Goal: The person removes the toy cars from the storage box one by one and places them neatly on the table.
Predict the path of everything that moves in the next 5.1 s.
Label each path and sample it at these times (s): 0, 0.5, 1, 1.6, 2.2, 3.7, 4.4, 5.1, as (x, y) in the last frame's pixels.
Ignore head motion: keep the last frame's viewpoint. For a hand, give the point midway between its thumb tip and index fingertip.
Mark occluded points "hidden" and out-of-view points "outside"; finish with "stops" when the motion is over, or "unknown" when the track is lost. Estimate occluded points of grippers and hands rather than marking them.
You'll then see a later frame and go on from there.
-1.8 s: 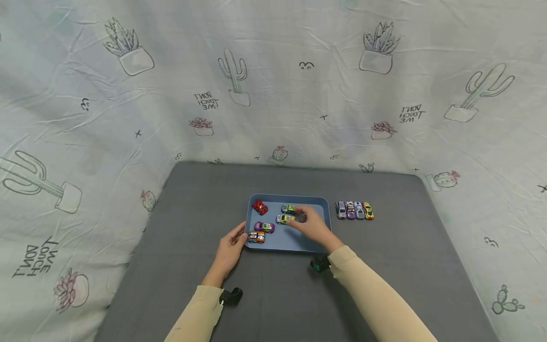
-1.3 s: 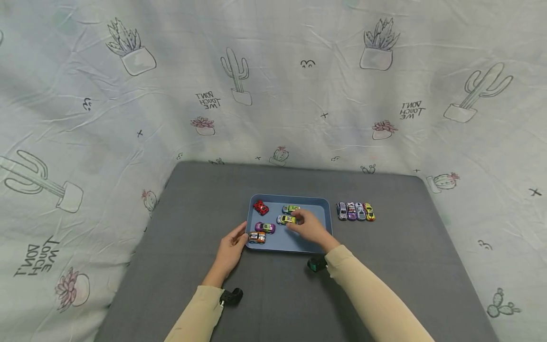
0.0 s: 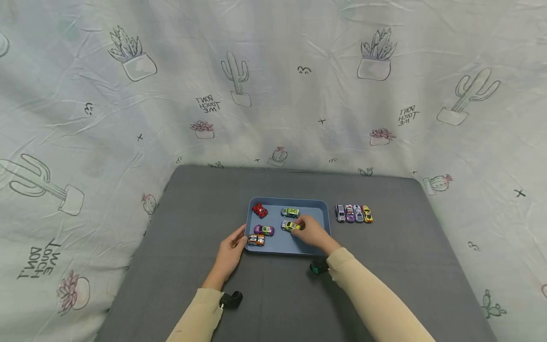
yellow and white toy car: (291, 226) (299, 223) (326, 214) (355, 214) (370, 214) (378, 214) stops
right hand: (291, 231) (299, 229) (326, 220) (354, 219) (370, 219) (381, 218) (384, 218) (369, 207)

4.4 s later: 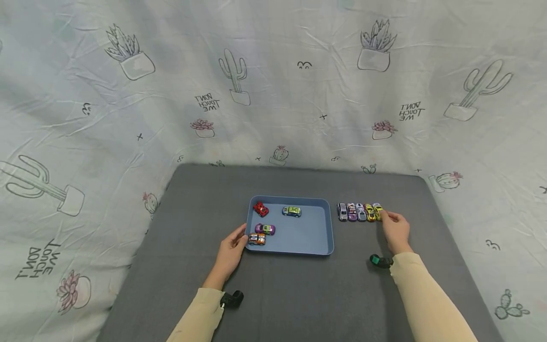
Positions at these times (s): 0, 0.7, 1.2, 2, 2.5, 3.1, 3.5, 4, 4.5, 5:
purple toy car with green roof: (265, 228) (265, 228) (265, 228) (265, 228) (265, 228) (265, 228) (264, 229) (266, 228) (279, 225) (310, 207)
right hand: (385, 213) (371, 203) (350, 200) (319, 201) (296, 213) (275, 222) (267, 226) (263, 230) (277, 227) (306, 209)

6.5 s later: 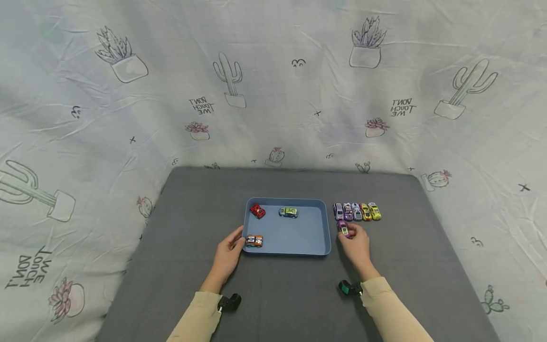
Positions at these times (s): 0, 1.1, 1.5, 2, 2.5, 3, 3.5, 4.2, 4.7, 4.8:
right hand: (344, 231) (341, 234) (342, 233) (345, 228) (331, 217) (308, 214) (294, 215) (284, 219) (277, 221) (278, 223)

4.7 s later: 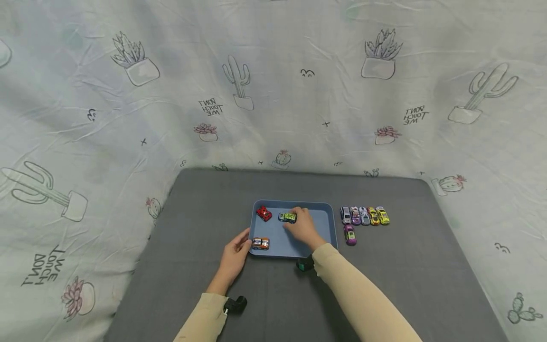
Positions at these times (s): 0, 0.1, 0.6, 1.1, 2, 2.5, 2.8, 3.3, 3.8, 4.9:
green and blue toy car: (288, 218) (288, 219) (291, 222) (310, 216) (345, 220) (359, 226) (365, 230) (368, 235) (365, 236) (361, 233)
right hand: (284, 220) (285, 222) (287, 225) (305, 217) (342, 220) (356, 224) (362, 228) (367, 237) stops

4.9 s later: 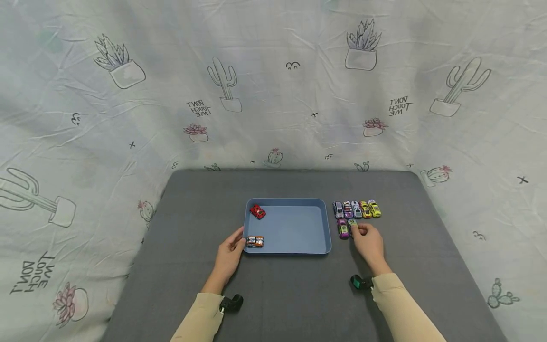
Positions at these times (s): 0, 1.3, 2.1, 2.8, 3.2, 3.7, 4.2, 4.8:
orange and white toy car: (255, 241) (255, 241) (255, 241) (255, 241) (255, 241) (256, 241) (256, 241) (272, 231)
right hand: (356, 228) (355, 219) (314, 217) (270, 232) (260, 237) (253, 243) (253, 245) (271, 235)

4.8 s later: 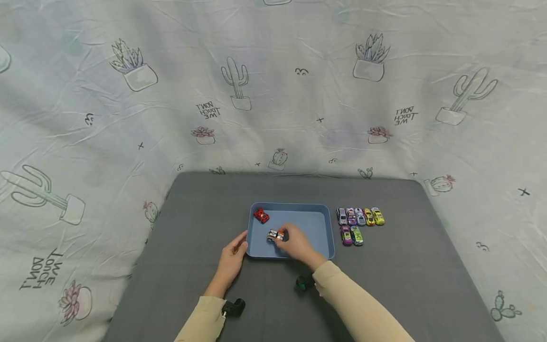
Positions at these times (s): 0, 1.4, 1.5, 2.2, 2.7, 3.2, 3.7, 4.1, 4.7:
orange and white toy car: (276, 236) (341, 219) (347, 220) (373, 231) (370, 234) stops
right hand: (275, 240) (339, 221) (344, 221) (372, 232) (369, 236) (370, 235) stops

